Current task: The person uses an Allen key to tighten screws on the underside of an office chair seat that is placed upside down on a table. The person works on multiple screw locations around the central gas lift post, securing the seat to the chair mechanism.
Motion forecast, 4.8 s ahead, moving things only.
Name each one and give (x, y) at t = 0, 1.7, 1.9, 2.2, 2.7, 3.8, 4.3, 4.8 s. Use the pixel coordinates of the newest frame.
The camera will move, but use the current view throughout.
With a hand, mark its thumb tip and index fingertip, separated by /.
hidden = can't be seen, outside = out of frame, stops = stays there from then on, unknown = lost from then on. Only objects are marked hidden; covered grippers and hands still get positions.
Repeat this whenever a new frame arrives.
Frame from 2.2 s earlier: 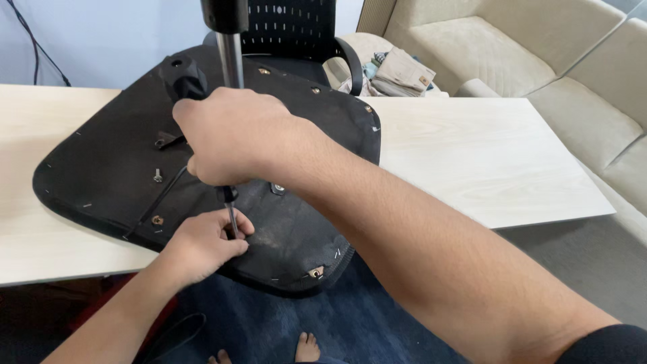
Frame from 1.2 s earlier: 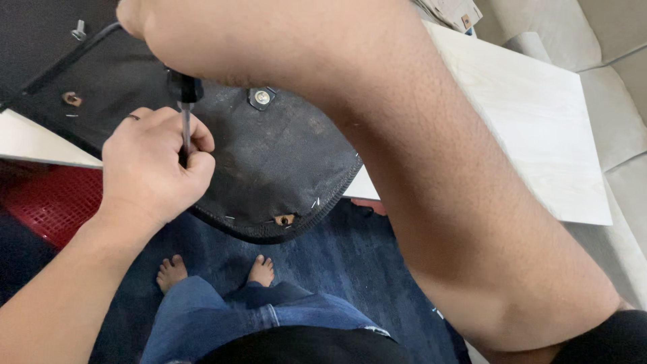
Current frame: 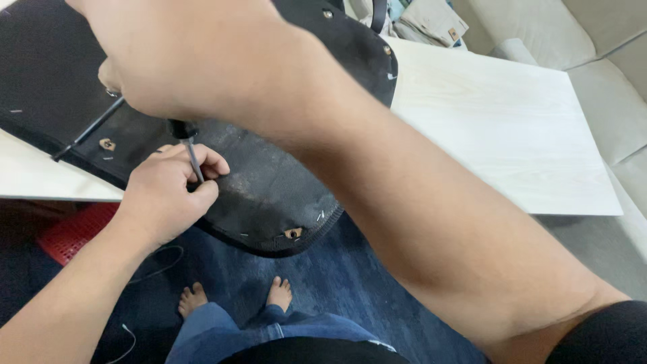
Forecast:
black-handled screwdriver: (183, 129) (190, 116) (191, 114) (196, 108) (212, 110) (185, 133) (184, 134) (178, 141)
left hand: (213, 185)/(220, 171) (204, 197)/(207, 168) (204, 199)/(210, 168) (222, 197)/(229, 169) (229, 193)/(231, 171) (215, 207)/(217, 195) (210, 211)/(214, 199) (215, 212)/(212, 204)
right hand: (120, 48)/(102, 18) (142, 43)/(164, 69) (152, 45)/(173, 62) (148, 51)/(170, 68) (194, 68)/(201, 71) (164, 93)/(137, 64) (145, 93)/(124, 54) (151, 99)/(110, 55)

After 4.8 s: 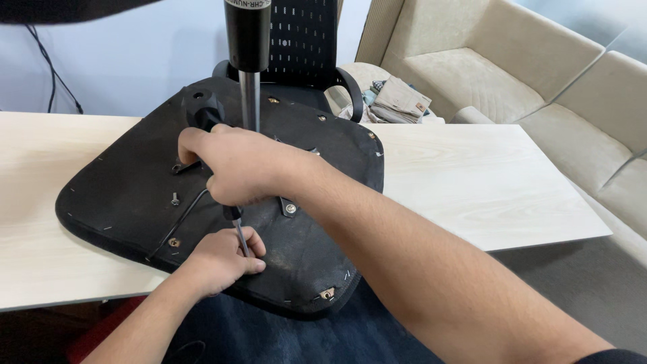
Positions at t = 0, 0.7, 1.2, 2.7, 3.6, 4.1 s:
right hand: (221, 184)/(193, 162) (202, 179)/(210, 161) (206, 183)/(199, 165) (217, 176)/(222, 151) (215, 186)/(235, 184) (219, 179)/(230, 170)

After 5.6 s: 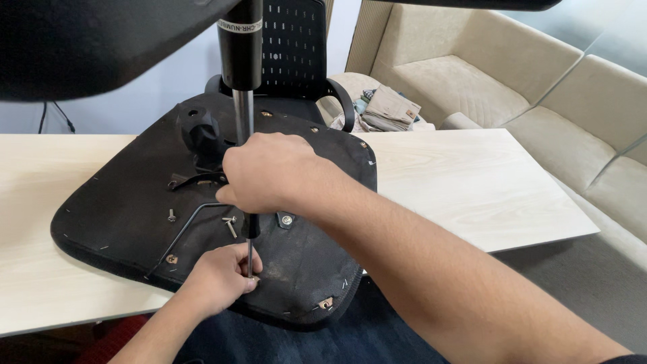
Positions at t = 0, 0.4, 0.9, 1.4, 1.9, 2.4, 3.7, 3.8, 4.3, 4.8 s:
black-handled screwdriver: (251, 224) (243, 233) (240, 241) (237, 243) (244, 237) (251, 247) (230, 244) (233, 247) stops
left hand: (255, 286)/(254, 276) (262, 280)/(257, 275) (264, 264)/(252, 263) (264, 239)/(246, 236) (262, 232)/(252, 223) (259, 237)/(250, 227) (238, 231)/(227, 224) (236, 231)/(226, 223) (234, 234)/(226, 227) (223, 234)/(229, 213)
right hand: (232, 201)/(251, 191) (210, 200)/(225, 189) (206, 205)/(222, 198) (223, 223)/(230, 203) (243, 219)/(251, 209) (242, 228)/(244, 211) (217, 235)/(201, 204) (218, 235)/(205, 211) (215, 239)/(189, 210) (205, 230)/(186, 188)

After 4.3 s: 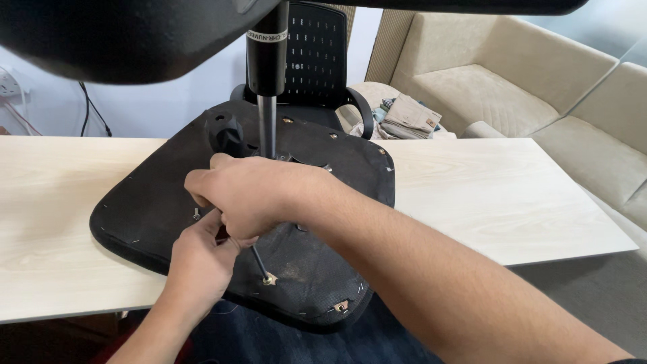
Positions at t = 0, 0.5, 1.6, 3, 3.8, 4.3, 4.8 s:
black-handled screwdriver: (252, 248) (254, 248) (259, 238) (253, 214) (244, 208) (250, 205) (255, 203)
brass-colored screw: (267, 280) (268, 280) (271, 280) (268, 276) (264, 276) (268, 277) (276, 267)
left hand: (254, 233)/(247, 226) (244, 232)/(250, 213) (115, 82)/(175, 122) (255, 212)/(255, 202) (259, 210)/(255, 203) (262, 213)/(260, 205) (269, 209)/(264, 203)
right hand: (237, 237)/(214, 208) (228, 227)/(212, 187) (237, 212)/(227, 198) (232, 189)/(238, 177) (228, 196)/(216, 182) (248, 200)/(236, 180) (256, 197)/(241, 178)

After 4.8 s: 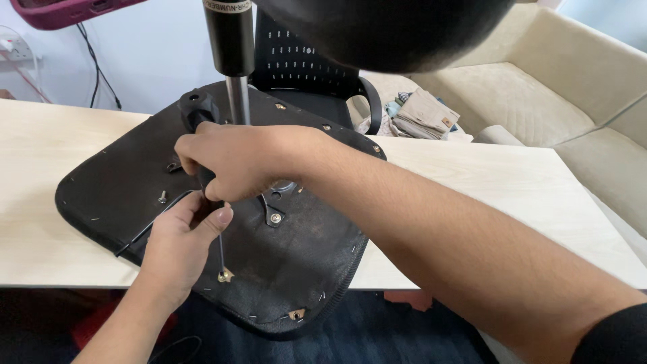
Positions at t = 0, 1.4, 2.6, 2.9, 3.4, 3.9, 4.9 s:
black-handled screwdriver: (213, 202) (212, 232) (220, 215) (222, 217) (217, 215) (214, 219) (222, 214)
brass-colored screw: (223, 276) (235, 282) (233, 282) (233, 280) (231, 279) hidden hidden
left hand: (229, 209)/(229, 201) (233, 266)/(239, 263) (232, 263)/(237, 259) (232, 263)/(236, 259) (229, 263)/(236, 255) (230, 269)/(236, 259) (232, 270)/(236, 259)
right hand: (208, 197)/(197, 174) (173, 201)/(184, 188) (197, 189)/(178, 143) (202, 189)/(190, 155) (190, 190)/(189, 149) (185, 195)/(184, 155) (201, 187)/(206, 159)

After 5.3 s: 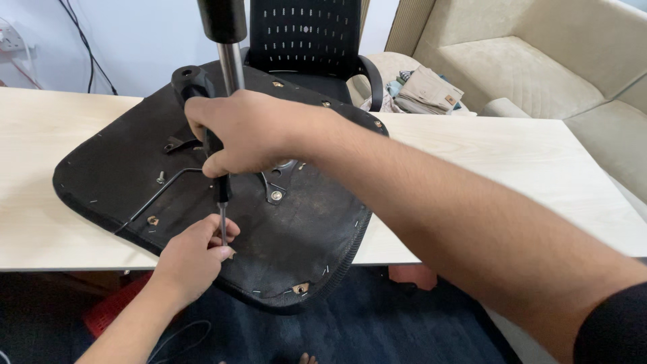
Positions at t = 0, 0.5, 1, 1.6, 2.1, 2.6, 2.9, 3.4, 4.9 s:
black-handled screwdriver: (221, 187) (234, 196) (231, 191) (197, 192) (194, 195) (193, 193) (190, 199) (192, 204) (258, 233)
left hand: (233, 249)/(234, 233) (238, 251)/(233, 241) (236, 250)/(237, 236) (233, 252)/(236, 236) (225, 194)/(215, 190) (224, 217)/(223, 219) (226, 238)/(225, 242) (226, 242)/(224, 244) (127, 207)/(125, 187)
right hand: (219, 171)/(217, 138) (310, 128)/(304, 110) (351, 97)/(344, 86) (210, 136)/(205, 128) (168, 174)/(198, 154) (150, 169)/(169, 141) (148, 173)/(148, 144) (154, 175)/(148, 127) (207, 191)/(215, 187)

